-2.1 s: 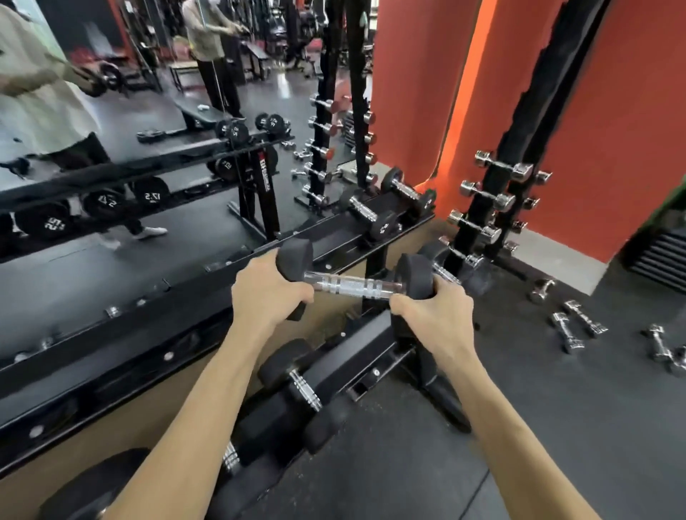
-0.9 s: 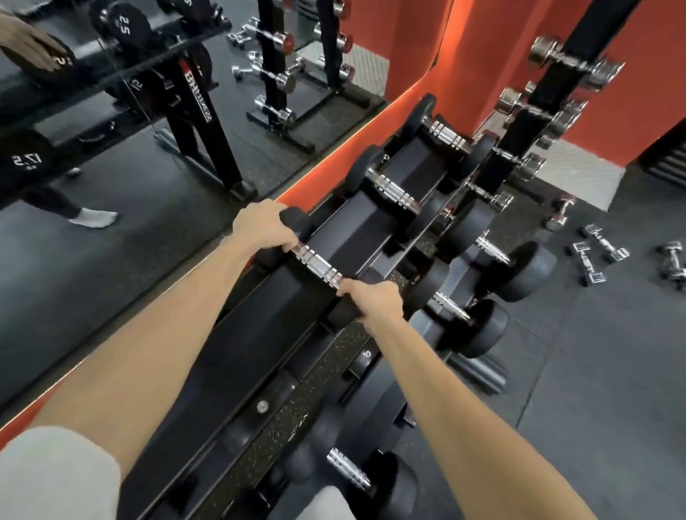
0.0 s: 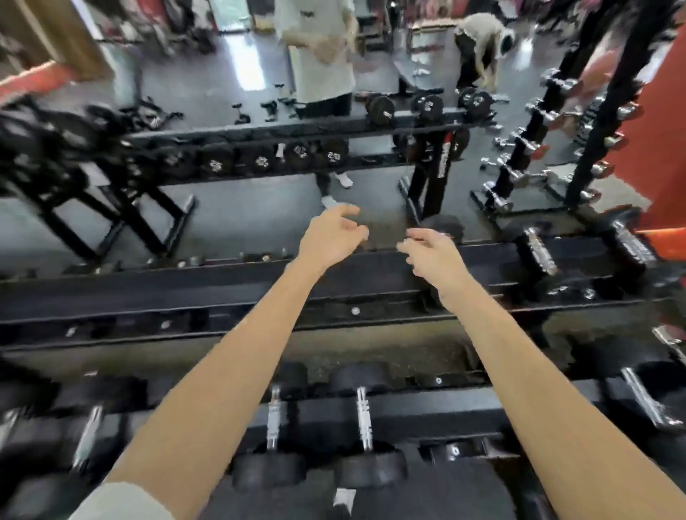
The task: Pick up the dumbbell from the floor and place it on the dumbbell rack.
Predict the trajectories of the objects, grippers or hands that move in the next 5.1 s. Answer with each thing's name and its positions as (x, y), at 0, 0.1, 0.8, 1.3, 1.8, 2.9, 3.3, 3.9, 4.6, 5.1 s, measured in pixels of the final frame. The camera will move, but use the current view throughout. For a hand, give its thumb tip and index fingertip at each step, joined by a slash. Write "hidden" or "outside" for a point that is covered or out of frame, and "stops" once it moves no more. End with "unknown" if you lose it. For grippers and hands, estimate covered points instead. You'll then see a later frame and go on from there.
left hand: (364, 234)/(361, 215) (305, 253)/(300, 232) unknown
right hand: (395, 245)/(400, 237) (342, 250)/(345, 236) unknown

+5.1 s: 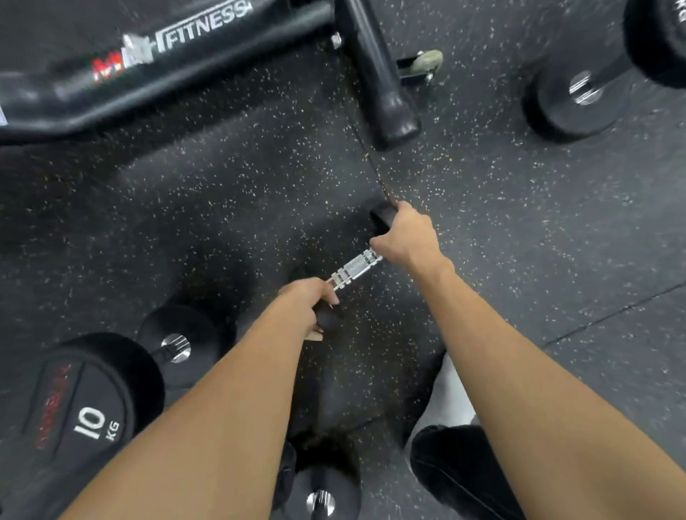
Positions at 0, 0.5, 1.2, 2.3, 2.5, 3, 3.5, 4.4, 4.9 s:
left hand: (338, 306)/(325, 302) (319, 296)/(300, 290) unknown
right hand: (381, 244)/(394, 224) (410, 273)/(410, 263) unknown

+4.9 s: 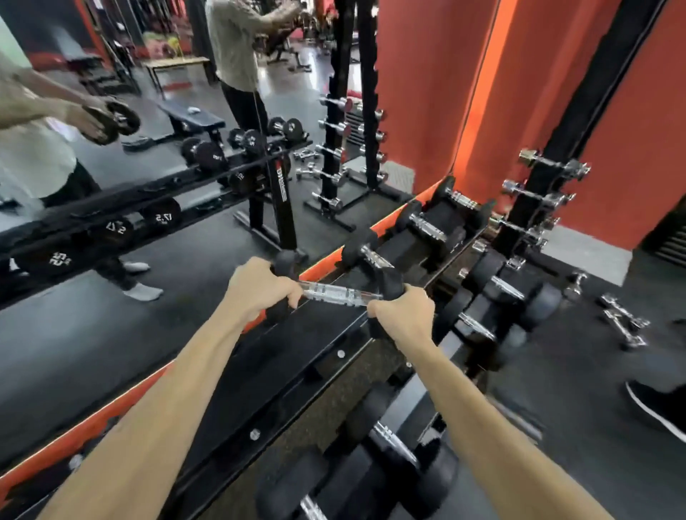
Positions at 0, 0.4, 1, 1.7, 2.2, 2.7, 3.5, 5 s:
small black dumbbell with chrome handle: (336, 294) (310, 292) (307, 303) (320, 301) hidden hidden hidden hidden
left hand: (298, 303)/(281, 293) (299, 299)/(292, 289) (293, 301)/(290, 292) (479, 306)/(491, 278) unknown
right hand: (372, 308)/(378, 304) (345, 330)/(356, 334) (330, 331)/(340, 341) (510, 329)/(515, 312) unknown

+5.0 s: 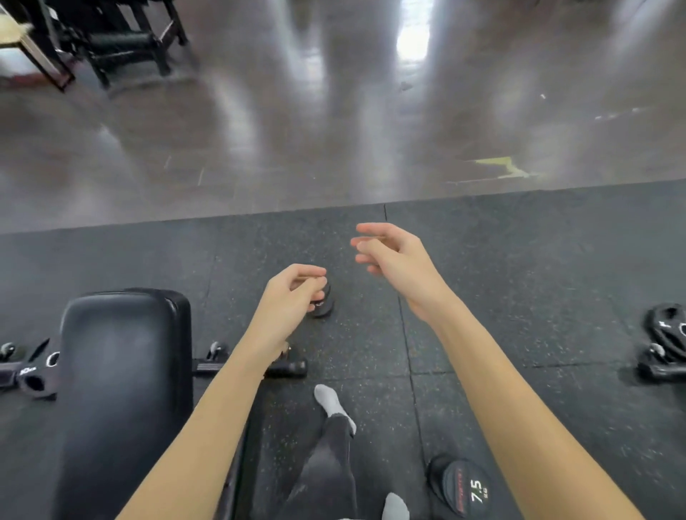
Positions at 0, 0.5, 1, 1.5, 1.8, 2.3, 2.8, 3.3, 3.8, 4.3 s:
black 7.5 kg dumbbell: (320, 300) (320, 300) (320, 300) (314, 296) (334, 294) (360, 300) (360, 306) (358, 305) (355, 265) (313, 68)
left hand: (322, 281)/(327, 275) (306, 185)/(309, 182) (296, 253)/(301, 250) (298, 266)/(310, 274) (316, 264)/(327, 273) (348, 289)/(332, 285) (350, 288)/(335, 286) (345, 291)/(338, 288) (342, 255)/(335, 253) (301, 68)/(282, 67)
right hand: (363, 245)/(356, 229) (316, 162)/(312, 157) (317, 239)/(316, 238) (315, 265)/(321, 263) (332, 267)/(339, 268) (362, 279)/(374, 275) (366, 286)/(376, 283) (370, 291)/(375, 289) (369, 251)/(373, 246) (343, 62)/(346, 50)

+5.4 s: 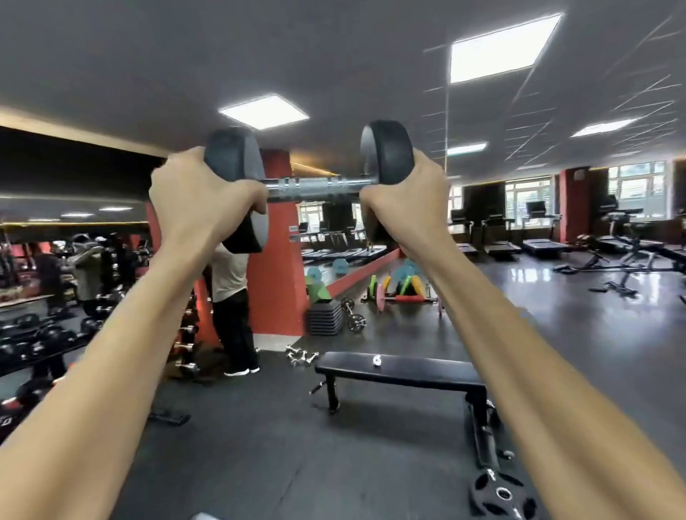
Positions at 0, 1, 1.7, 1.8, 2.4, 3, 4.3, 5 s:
black 7.5 kg dumbbell: (313, 188) (25, 324) outside outside outside outside outside outside
left hand: (265, 194)/(239, 185) outside outside outside outside outside outside outside
right hand: (369, 201)/(381, 185) (68, 323)/(70, 311) outside outside outside outside outside outside

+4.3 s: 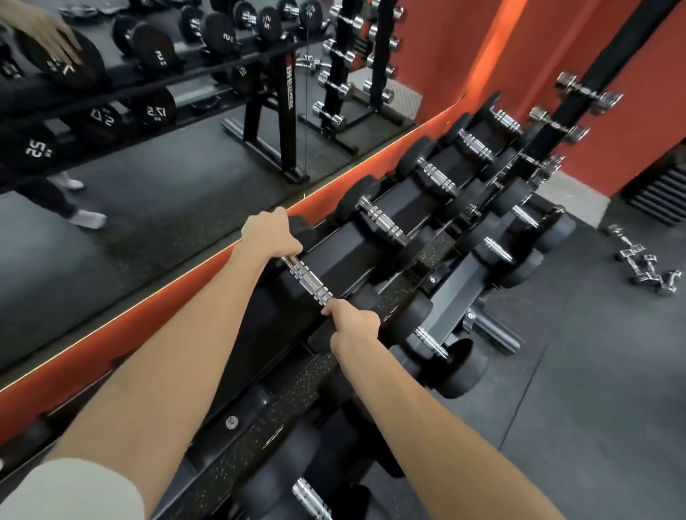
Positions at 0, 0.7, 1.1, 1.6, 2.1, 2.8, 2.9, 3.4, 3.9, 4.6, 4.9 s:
black 7.5 kg dumbbell: (309, 281) (332, 317) hidden hidden hidden hidden hidden hidden hidden hidden hidden
left hand: (290, 248)/(277, 227) (478, 286)/(481, 281) outside unknown
right hand: (317, 314)/(339, 315) (537, 335)/(523, 314) outside unknown

